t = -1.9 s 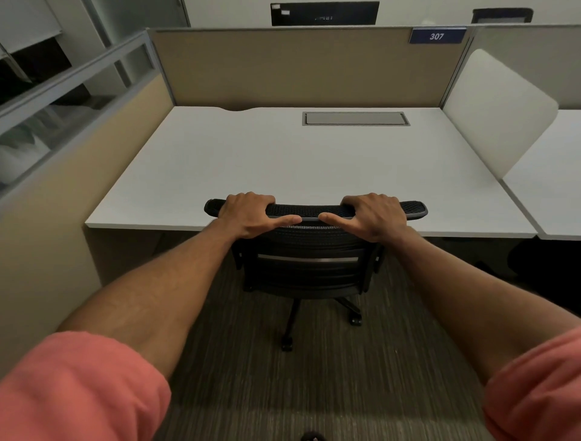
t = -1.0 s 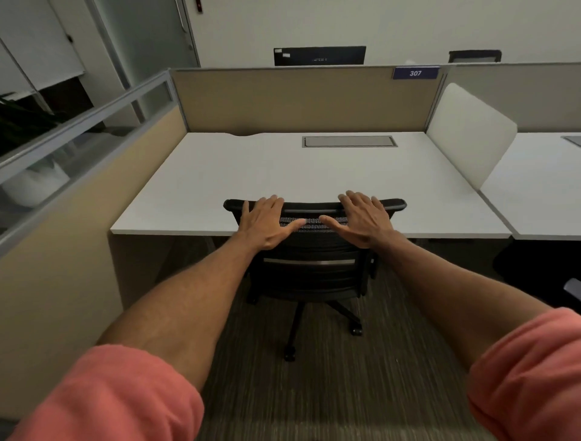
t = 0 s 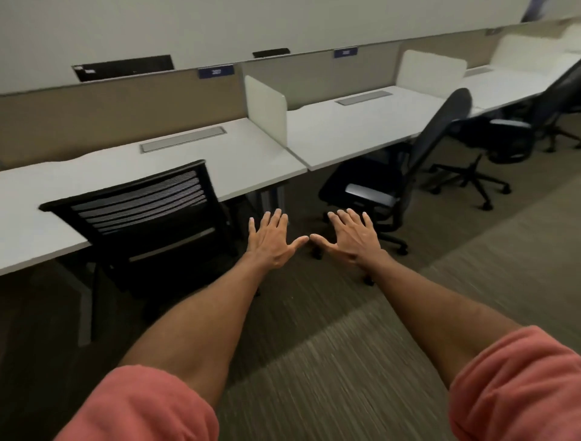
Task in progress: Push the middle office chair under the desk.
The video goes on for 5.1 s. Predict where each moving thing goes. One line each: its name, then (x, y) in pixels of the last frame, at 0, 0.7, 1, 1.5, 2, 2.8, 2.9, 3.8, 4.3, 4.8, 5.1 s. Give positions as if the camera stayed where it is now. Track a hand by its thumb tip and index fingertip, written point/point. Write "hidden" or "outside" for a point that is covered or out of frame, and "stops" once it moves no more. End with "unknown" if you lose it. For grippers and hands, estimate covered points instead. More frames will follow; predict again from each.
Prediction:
black mesh-back office chair: (390, 182) (390, 182) (390, 182) (390, 182) (390, 182) (390, 182) (390, 184) (397, 187) (410, 191) (430, 196) (433, 198)
left hand: (312, 237)/(288, 213) (509, 231)/(487, 200) (530, 198)/(513, 173) (537, 154)/(522, 136) (506, 113)/(487, 100) (464, 109)/(437, 108) (464, 110)/(436, 113) (477, 106)/(439, 122) (499, 115)/(459, 131) (518, 122)/(488, 136) (522, 123)/(482, 139)
right hand: (318, 235)/(337, 212) (521, 227)/(543, 214) (546, 191)/(569, 185) (546, 148)/(562, 144) (518, 120)/(520, 116) (450, 100)/(441, 96) (448, 104)/(437, 103) (474, 104)/(452, 114) (498, 110)/(471, 121) (517, 120)/(508, 128) (519, 123)/(513, 127)

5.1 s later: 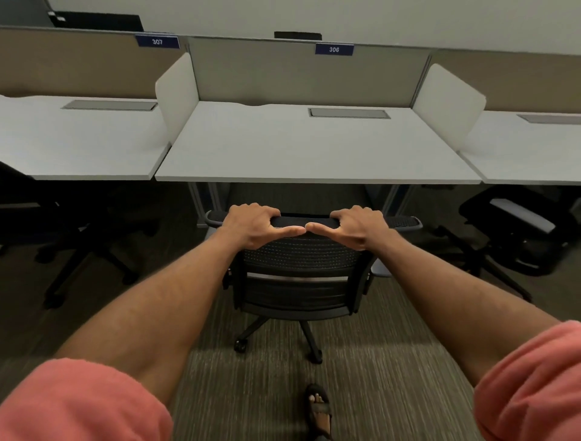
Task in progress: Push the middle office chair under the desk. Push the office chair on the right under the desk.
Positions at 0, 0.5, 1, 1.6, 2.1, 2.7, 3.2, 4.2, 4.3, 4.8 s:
black mesh-back office chair: (298, 275) (303, 264) (316, 238) (318, 220) (320, 213) (321, 208) (318, 208) (376, 211) stops
left hand: (302, 230)/(274, 227) (310, 209)/(277, 209) (330, 177)/(296, 185) (339, 153)/(308, 162) (339, 143)/(311, 153) (337, 137)/(308, 147) (333, 135)/(307, 146) (393, 210)/(373, 183) (411, 228)/(392, 200) outside/(562, 274)
right hand: (310, 227)/(340, 229) (314, 207)/(340, 212) (334, 173)/(359, 182) (343, 149)/(358, 160) (343, 140)/(359, 151) (341, 135)/(357, 145) (337, 134)/(354, 145) (396, 215)/(409, 203) (416, 234)/(430, 222) outside

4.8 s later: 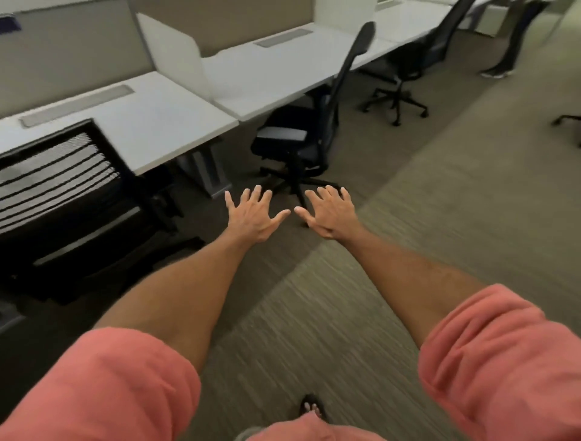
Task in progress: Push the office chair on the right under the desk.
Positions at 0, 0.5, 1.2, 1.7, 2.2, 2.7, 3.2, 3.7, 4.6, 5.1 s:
black mesh-back office chair: (307, 127) (307, 127) (307, 127) (307, 127) (307, 127) (311, 130) (316, 129) (325, 129) (358, 133) (355, 131)
left hand: (287, 209)/(267, 190) (388, 163)/(372, 146) (425, 90)/(412, 78) (410, 46)/(394, 37) (367, 34)/(349, 30) (360, 33)/(339, 52) (372, 32)/(352, 58) (386, 36)/(366, 59) (421, 45)/(397, 62) (413, 41)/(390, 59)
right hand: (298, 208)/(309, 194) (400, 164)/(413, 156) (436, 90)/(446, 87) (417, 53)/(419, 49) (370, 29)/(367, 26) (351, 33)/(341, 37) (372, 29)/(354, 46) (386, 33)/(366, 49) (428, 40)/(411, 54) (418, 36)/(407, 51)

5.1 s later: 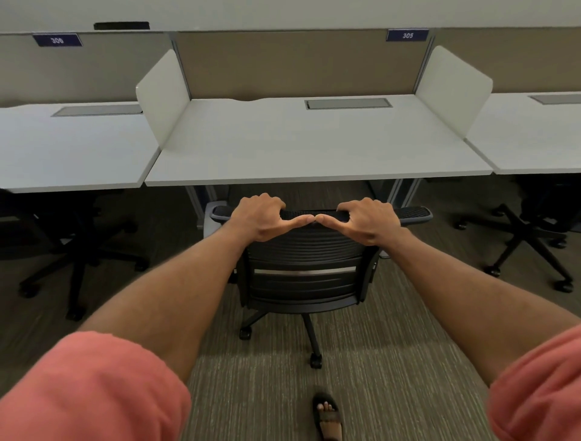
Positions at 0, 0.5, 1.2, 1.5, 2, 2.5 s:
black mesh-back office chair: (306, 268) (320, 241) (333, 218) (337, 211) (338, 205) (335, 204)
left hand: (313, 216)/(272, 223) (335, 179)/(298, 191) (354, 148)/(321, 161) (358, 141)/(325, 155) (352, 134)/(328, 148) (348, 131)/(326, 145)
right hand: (320, 216)/(342, 220) (341, 177)/(357, 185) (360, 146)/(373, 158) (364, 139)/(375, 152) (367, 131)/(376, 144) (363, 130)/(376, 144)

